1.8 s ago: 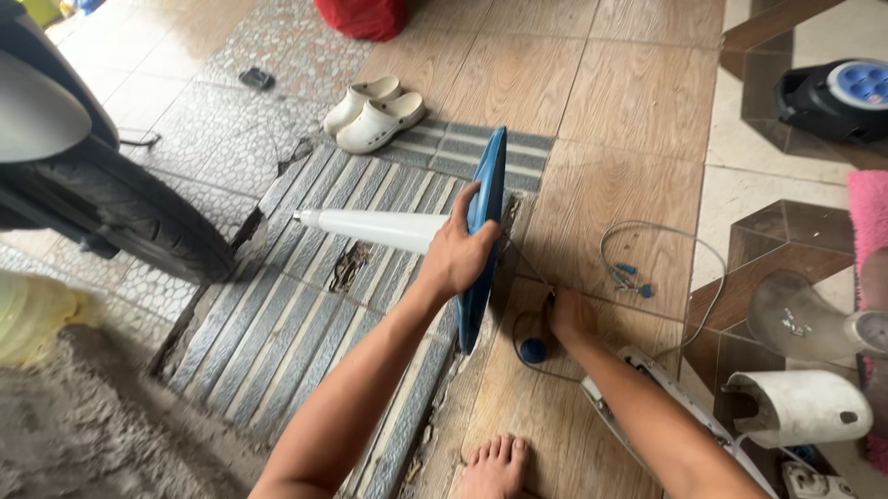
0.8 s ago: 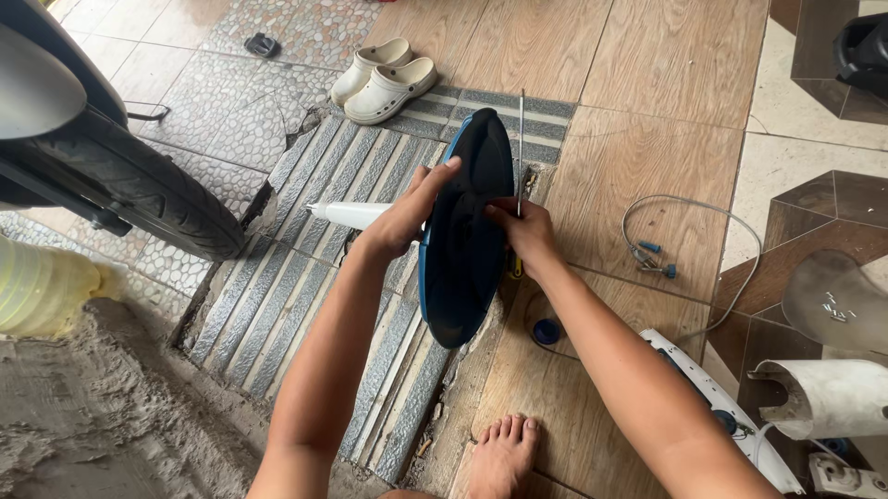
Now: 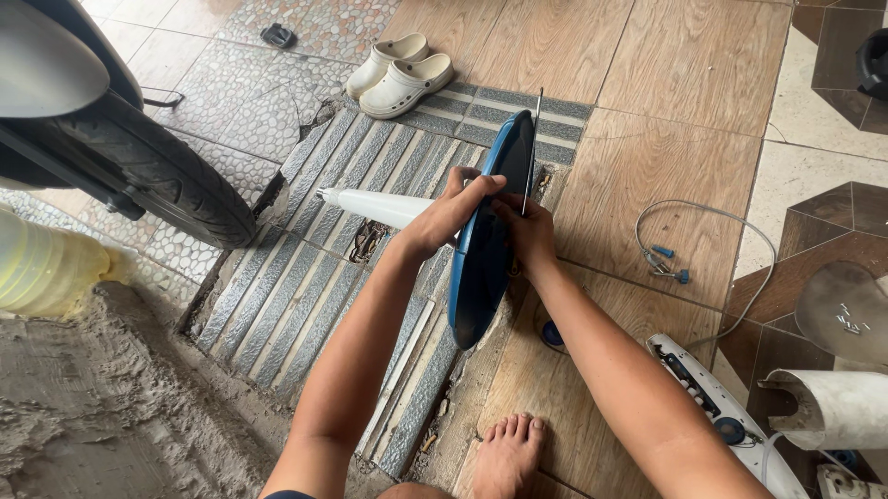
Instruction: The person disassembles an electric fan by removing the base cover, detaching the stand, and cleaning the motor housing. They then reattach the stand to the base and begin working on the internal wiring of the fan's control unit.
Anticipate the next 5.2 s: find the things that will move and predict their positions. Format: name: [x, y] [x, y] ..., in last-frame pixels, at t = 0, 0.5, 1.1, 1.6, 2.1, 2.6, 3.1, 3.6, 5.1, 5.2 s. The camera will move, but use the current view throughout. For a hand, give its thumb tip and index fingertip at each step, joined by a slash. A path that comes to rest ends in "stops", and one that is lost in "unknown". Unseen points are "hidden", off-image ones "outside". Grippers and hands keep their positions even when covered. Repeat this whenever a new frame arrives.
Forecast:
long screwdriver with black and yellow handle: [529, 180] [534, 182] [529, 185] [585, 233] [575, 248] [573, 250] [572, 251] [580, 234] [580, 229] [580, 226]
right hand: [497, 205]/[494, 203] [498, 203]/[496, 200] [495, 204]/[492, 206] [580, 270]/[584, 237] [603, 285]/[597, 255] [598, 284]/[594, 254] [599, 287]/[593, 256] [620, 245]/[641, 263] [612, 251]/[629, 234] [617, 248]/[625, 245]

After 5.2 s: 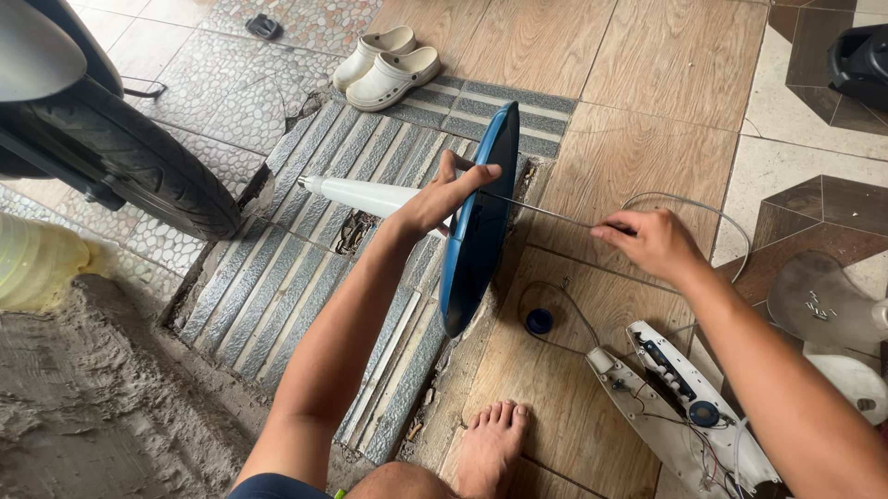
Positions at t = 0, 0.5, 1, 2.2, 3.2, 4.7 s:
long screwdriver with black and yellow handle: [566, 219] [575, 220] [574, 231] [565, 242] [566, 238] [561, 251]
right hand: [601, 240]/[609, 237] [600, 236]/[598, 225] [592, 247]/[587, 246] [590, 273]/[585, 246] [588, 271]/[581, 247] [563, 281]/[569, 273]

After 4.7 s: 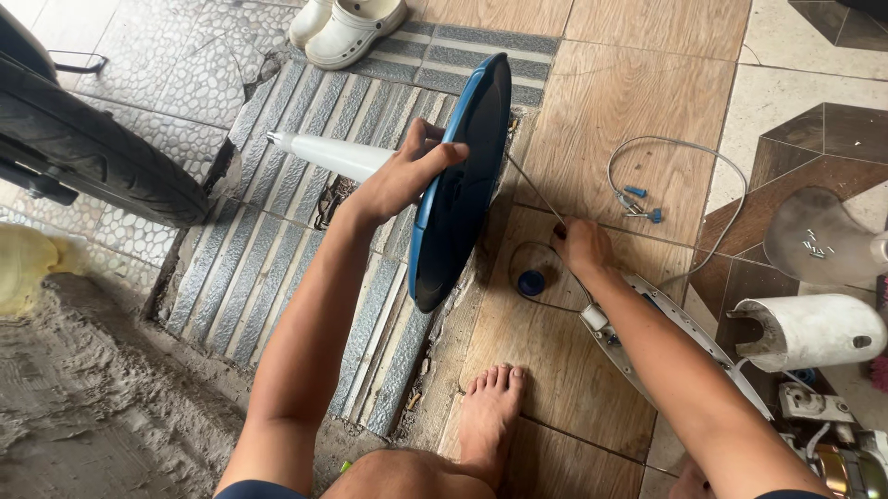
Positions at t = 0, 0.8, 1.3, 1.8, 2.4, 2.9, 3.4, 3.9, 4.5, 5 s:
blue round fan base with white stand: [458, 184] [415, 232] [426, 183] [446, 198] [442, 198] [441, 198] [450, 203] stops
long screwdriver with black and yellow handle: [549, 207] [565, 188] [559, 186] [504, 150] [484, 142] [481, 140] [474, 137] [476, 146] [546, 195] [545, 205]
left hand: [458, 152]/[443, 137] [426, 149]/[426, 124] [369, 124]/[364, 120] [406, 133]/[377, 129] [400, 122]/[436, 149] [404, 123]/[440, 150] [418, 123]/[450, 142] [415, 128]/[442, 142] [410, 133]/[439, 152] [405, 133]/[431, 149]
right hand: [553, 238]/[560, 229] [547, 223]/[551, 220] [530, 219]/[529, 216] [466, 185]/[463, 182] [449, 177]/[446, 175] [447, 178]/[449, 178] [451, 173]/[458, 183] [464, 164]/[474, 184] [580, 224]/[559, 192] [582, 229]/[559, 201]

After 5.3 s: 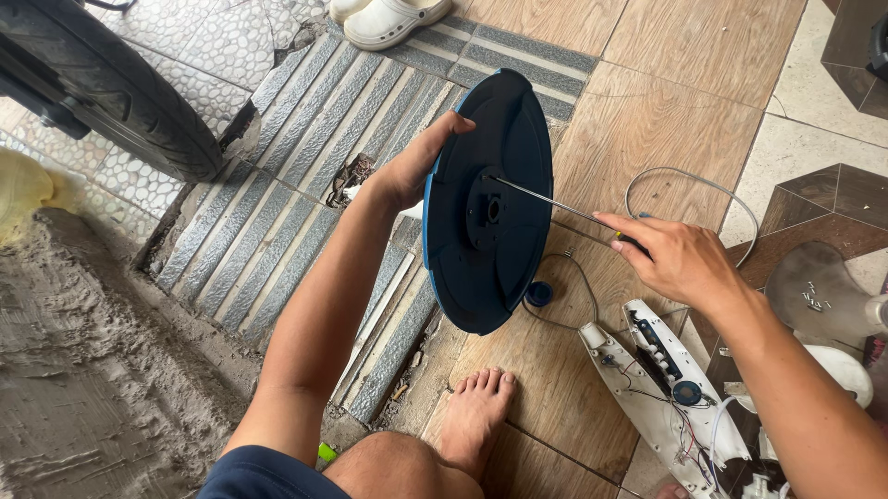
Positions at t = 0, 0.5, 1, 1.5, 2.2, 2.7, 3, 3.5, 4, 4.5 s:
long screwdriver with black and yellow handle: [583, 215] [584, 217] [600, 199] [599, 191] [598, 175] [604, 187] [599, 187] [595, 188] [591, 190] [585, 194]
left hand: [461, 120]/[481, 138] [463, 122]/[483, 137] [464, 124]/[484, 143] [464, 125]/[483, 142] [465, 119]/[487, 138] [467, 127]/[483, 80] [471, 117]/[488, 65] [465, 120]/[483, 71] stops
right hand: [617, 245]/[597, 215] [617, 249]/[597, 217] [631, 220]/[639, 198] [629, 206]/[649, 198] [621, 195]/[645, 171] [629, 202]/[647, 187] [628, 212]/[638, 183] [623, 216]/[637, 185] [618, 220]/[623, 187] [620, 225]/[631, 192]

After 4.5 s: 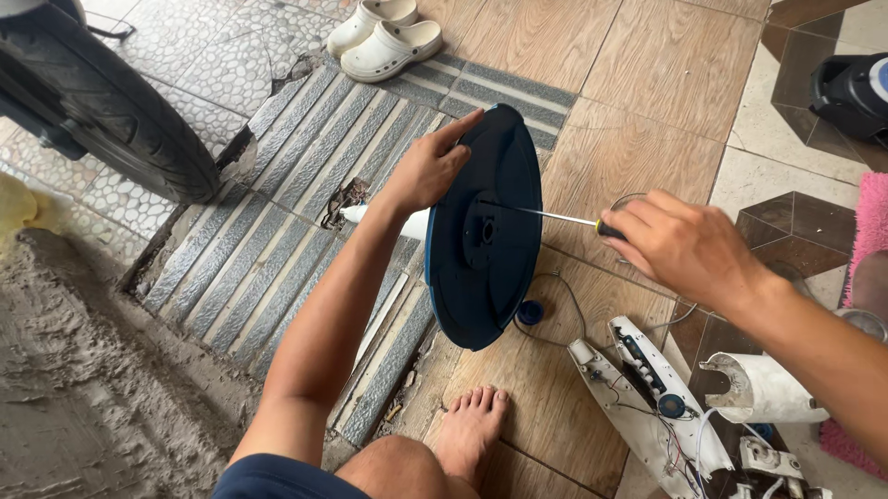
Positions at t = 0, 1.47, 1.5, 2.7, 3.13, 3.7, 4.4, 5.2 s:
blue round fan base with white stand: [483, 227] [486, 230] [486, 229] [488, 216] [489, 235] [488, 226] [471, 240] [472, 242]
long screwdriver with black and yellow handle: [574, 220] [581, 218] [581, 217] [615, 234] [574, 253] [587, 202] [520, 191] [516, 192]
left hand: [464, 149]/[481, 108] [468, 149]/[484, 106] [469, 149]/[485, 104] [468, 141]/[485, 99] [496, 149]/[468, 127] [449, 167]/[432, 124] [465, 152]/[461, 143] [464, 152]/[461, 149]
right hand: [606, 249]/[615, 219] [619, 242]/[620, 215] [620, 243]/[617, 213] [615, 268]/[620, 267] [567, 274]/[571, 267] [551, 239]/[553, 236] [485, 221]/[484, 215] [480, 220]/[481, 219]

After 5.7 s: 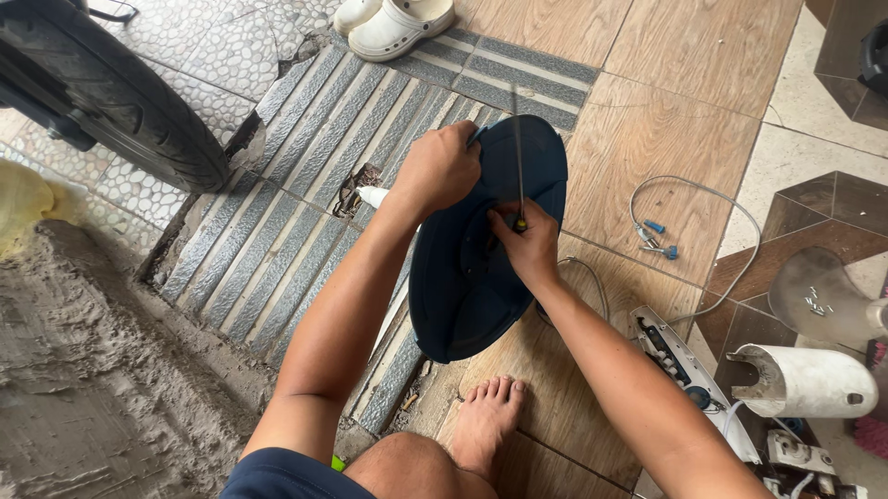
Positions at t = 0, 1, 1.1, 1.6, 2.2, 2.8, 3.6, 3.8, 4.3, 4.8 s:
long screwdriver with black and yellow handle: [520, 187] [517, 181] [561, 194] [583, 258] [582, 258] [581, 259] [598, 211] [595, 216] [593, 221] [594, 224]
left hand: [475, 141]/[473, 137] [475, 140]/[474, 137] [474, 140]/[473, 136] [469, 138]/[466, 141] [475, 137]/[469, 136] [473, 137]/[469, 135] [467, 126]/[471, 123] stops
right hand: [492, 211]/[497, 212] [503, 210]/[521, 205] [544, 218]/[573, 193] [610, 294]/[599, 259] [615, 295]/[602, 261] [613, 296]/[602, 263] [622, 235]/[650, 205] [614, 212]/[636, 238] [618, 239]/[644, 227] [615, 262]/[649, 218]

